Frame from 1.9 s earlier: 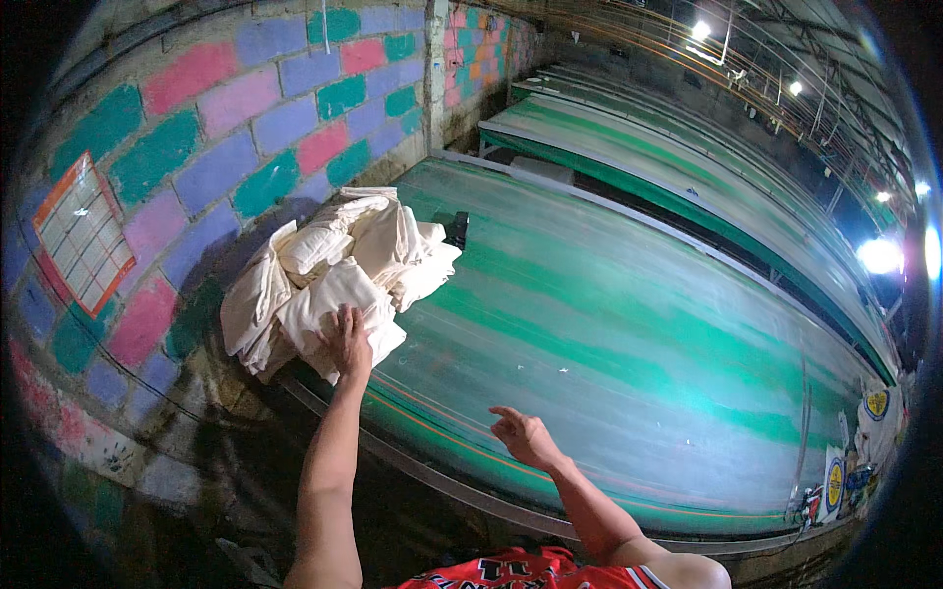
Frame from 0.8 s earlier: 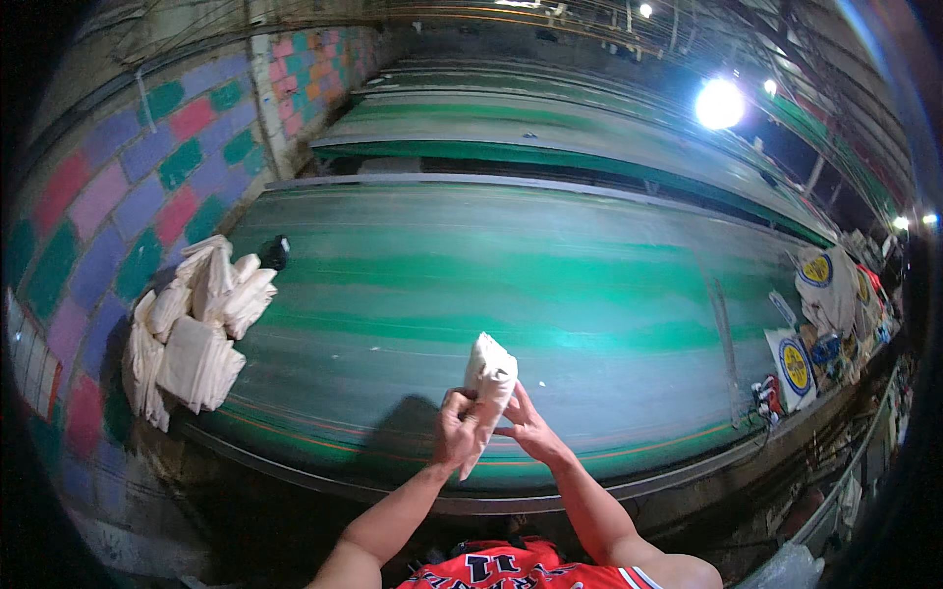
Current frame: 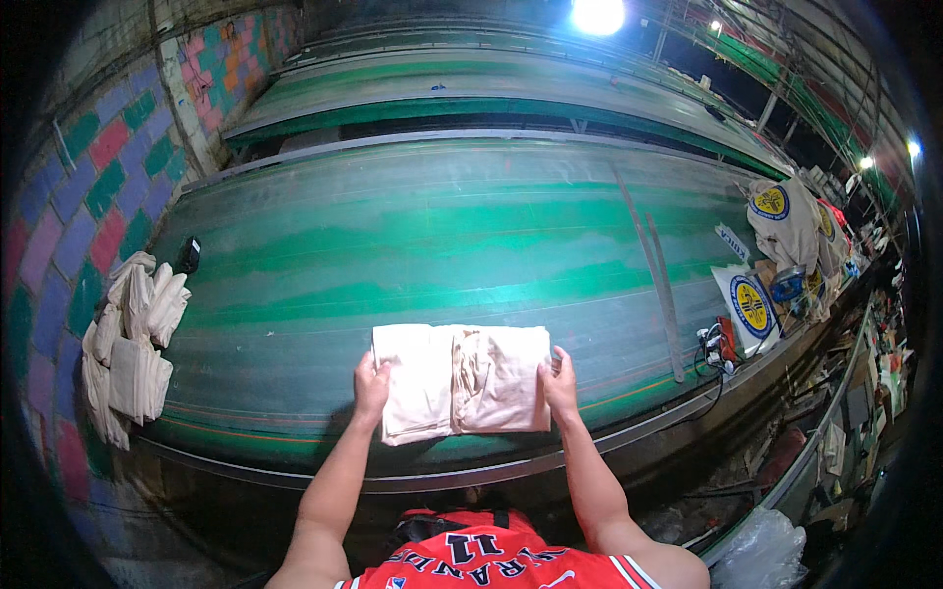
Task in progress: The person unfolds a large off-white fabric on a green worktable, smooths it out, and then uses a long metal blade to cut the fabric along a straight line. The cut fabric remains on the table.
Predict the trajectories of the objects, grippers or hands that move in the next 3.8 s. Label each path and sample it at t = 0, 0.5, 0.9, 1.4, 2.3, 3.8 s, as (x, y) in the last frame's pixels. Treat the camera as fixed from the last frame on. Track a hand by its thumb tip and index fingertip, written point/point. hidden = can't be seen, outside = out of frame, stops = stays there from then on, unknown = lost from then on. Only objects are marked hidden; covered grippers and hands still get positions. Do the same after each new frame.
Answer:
large off-white fabric with straps: (461, 381) (445, 376) (412, 378) (409, 381) (408, 352) (467, 355)
left hand: (389, 362)/(391, 353) (379, 366)/(375, 350) (298, 371)/(290, 355) (382, 419)/(385, 410) (458, 386)/(457, 378) (338, 408)/(343, 412)
right hand: (541, 362)/(552, 350) (460, 398)/(465, 382) (559, 383)/(577, 369) (533, 390)/(549, 385) (513, 370)/(528, 360) (598, 360)/(611, 350)

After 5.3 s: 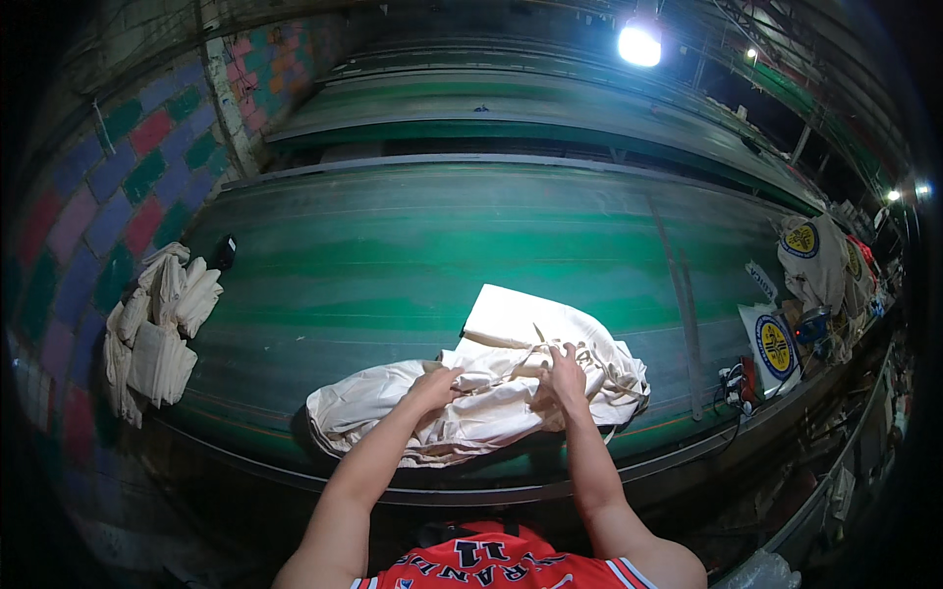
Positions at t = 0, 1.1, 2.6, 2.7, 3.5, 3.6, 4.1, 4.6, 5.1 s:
large off-white fabric with straps: (486, 390) (458, 364) (467, 362) (468, 363) (469, 365) (472, 366) (472, 320) (472, 325) (456, 343)
left hand: (460, 393)/(459, 364) (380, 352)/(372, 346) (418, 377)/(410, 344) (415, 377)/(410, 345) (388, 373)/(390, 367) (403, 432)/(414, 425) (359, 313)/(354, 313) (434, 352)/(437, 356) (420, 337)/(401, 331)
right hand: (546, 371)/(556, 351) (526, 371)/(534, 360) (446, 370)/(458, 375) (455, 364)/(463, 371) (557, 373)/(568, 354) (550, 397)/(552, 381) (537, 330)/(551, 307) (501, 370)/(511, 344) (469, 454)/(464, 449)

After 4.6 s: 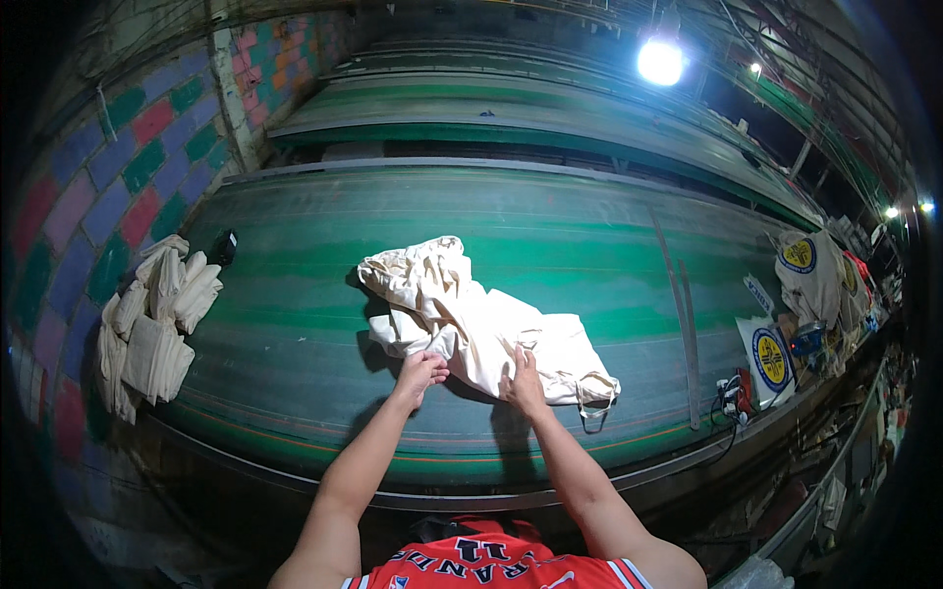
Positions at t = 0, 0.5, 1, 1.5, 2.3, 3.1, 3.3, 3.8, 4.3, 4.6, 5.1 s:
large off-white fabric with straps: (479, 331) (463, 349) (475, 372) (450, 343) (474, 392) (471, 399) (476, 391) (482, 398) (475, 358) (479, 380) (474, 356)
left hand: (441, 357)/(443, 361) (427, 342)/(407, 336) (441, 374)/(455, 378) (291, 349)/(296, 336) (395, 371)/(396, 364) (431, 398)/(429, 371) (350, 350)/(354, 346) (412, 372)/(410, 334) (278, 342)/(275, 325) (342, 354)/(337, 327) (279, 328)/(280, 317)
right hand: (506, 377)/(517, 351) (475, 460)/(469, 455) (453, 382)/(452, 388) (607, 343)/(605, 336) (565, 366)/(564, 365) (554, 384)/(548, 360) (630, 350)/(628, 343) (574, 383)/(578, 357) (627, 354)/(628, 344) (584, 361)/(591, 334) (637, 338)/(636, 329)

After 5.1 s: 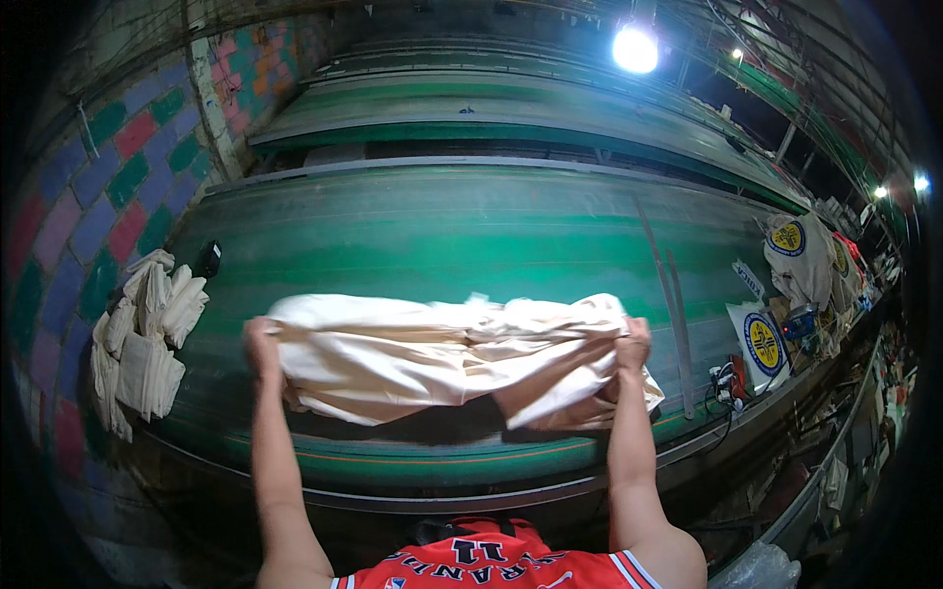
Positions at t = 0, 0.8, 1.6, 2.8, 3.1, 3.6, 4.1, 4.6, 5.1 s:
large off-white fabric with straps: (460, 356) (447, 397) (452, 405) (456, 408) (457, 326) (464, 382) (459, 376) (468, 458) (465, 323)
left hand: (265, 338)/(266, 327) (382, 373)/(367, 356) (382, 381)/(382, 373) (375, 361)/(370, 356) (333, 324)/(332, 314) (426, 394)/(429, 361) (399, 343)/(406, 342) (361, 464)/(381, 460) (428, 381)/(430, 359)
right hand: (626, 330)/(624, 321) (553, 380)/(558, 365) (534, 393)/(532, 369) (528, 382)/(534, 376) (580, 319)/(577, 305) (552, 298)/(549, 285) (521, 378)/(518, 345) (566, 460)/(554, 450) (556, 347)/(561, 338)

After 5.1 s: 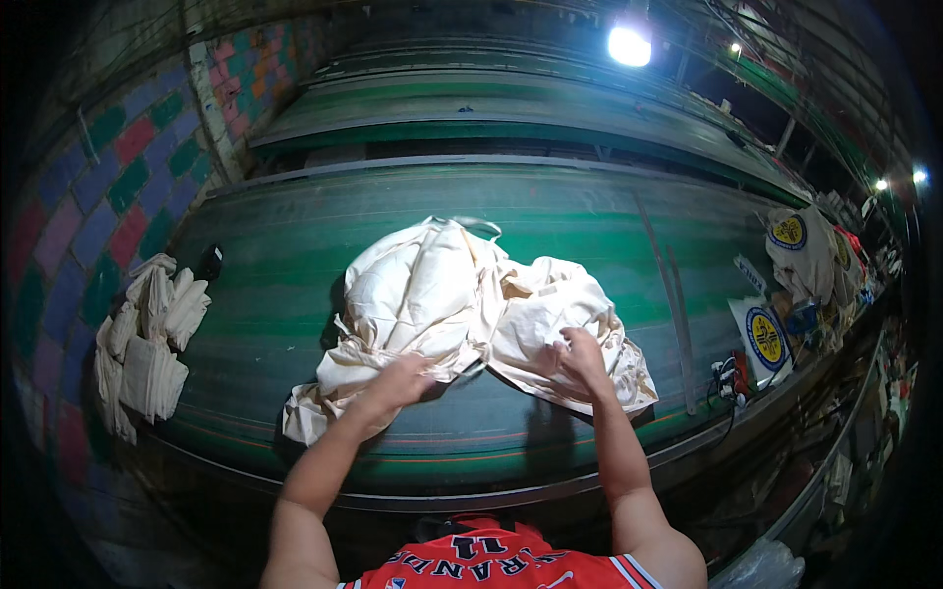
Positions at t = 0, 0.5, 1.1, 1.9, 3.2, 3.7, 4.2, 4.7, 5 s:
large off-white fabric with straps: (464, 321) (468, 332) (466, 355) (493, 369) (497, 367) (533, 365) (601, 319) (543, 340) (540, 345)
left hand: (427, 379)/(430, 357) (383, 424)/(382, 422) (477, 392)/(469, 370) (510, 421)/(507, 416) (536, 409)/(537, 410) (606, 378)/(603, 384) (618, 282)/(605, 257) (630, 422)/(635, 411) (606, 420)/(603, 402)
right hand: (555, 344)/(561, 335) (596, 371)/(601, 365) (617, 332)/(617, 327) (604, 378)/(611, 360) (631, 406)/(646, 386) (647, 453)/(648, 448) (722, 284)/(737, 262) (641, 378)/(632, 367) (678, 394)/(679, 389)

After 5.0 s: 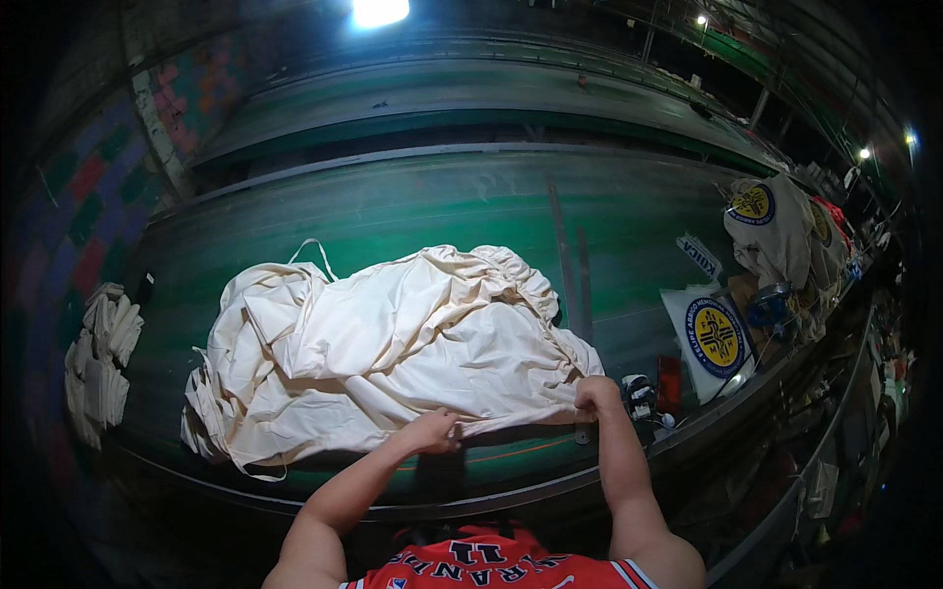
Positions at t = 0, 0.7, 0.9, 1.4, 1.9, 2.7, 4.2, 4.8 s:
large off-white fabric with straps: (386, 358) (388, 375) (389, 376) (403, 378) (401, 372) (389, 372) (382, 379) (379, 383)
long metal ruler blade: (569, 299) (569, 299) (569, 299) (569, 299) (569, 299) (569, 299) (571, 301) (496, 296)
left hand: (458, 446)/(459, 424) (442, 424)/(437, 418) (404, 404)/(394, 386) (420, 332)/(419, 322) (523, 418)/(521, 413) (521, 381)/(514, 364) (498, 395)/(498, 376) (412, 362)/(415, 357)
right hand: (575, 414)/(580, 406) (539, 361)/(538, 354) (595, 343)/(593, 345) (584, 358)/(588, 360) (592, 372)/(597, 366) (542, 382)/(543, 376) (580, 379)/(586, 375) (511, 382)/(514, 391)

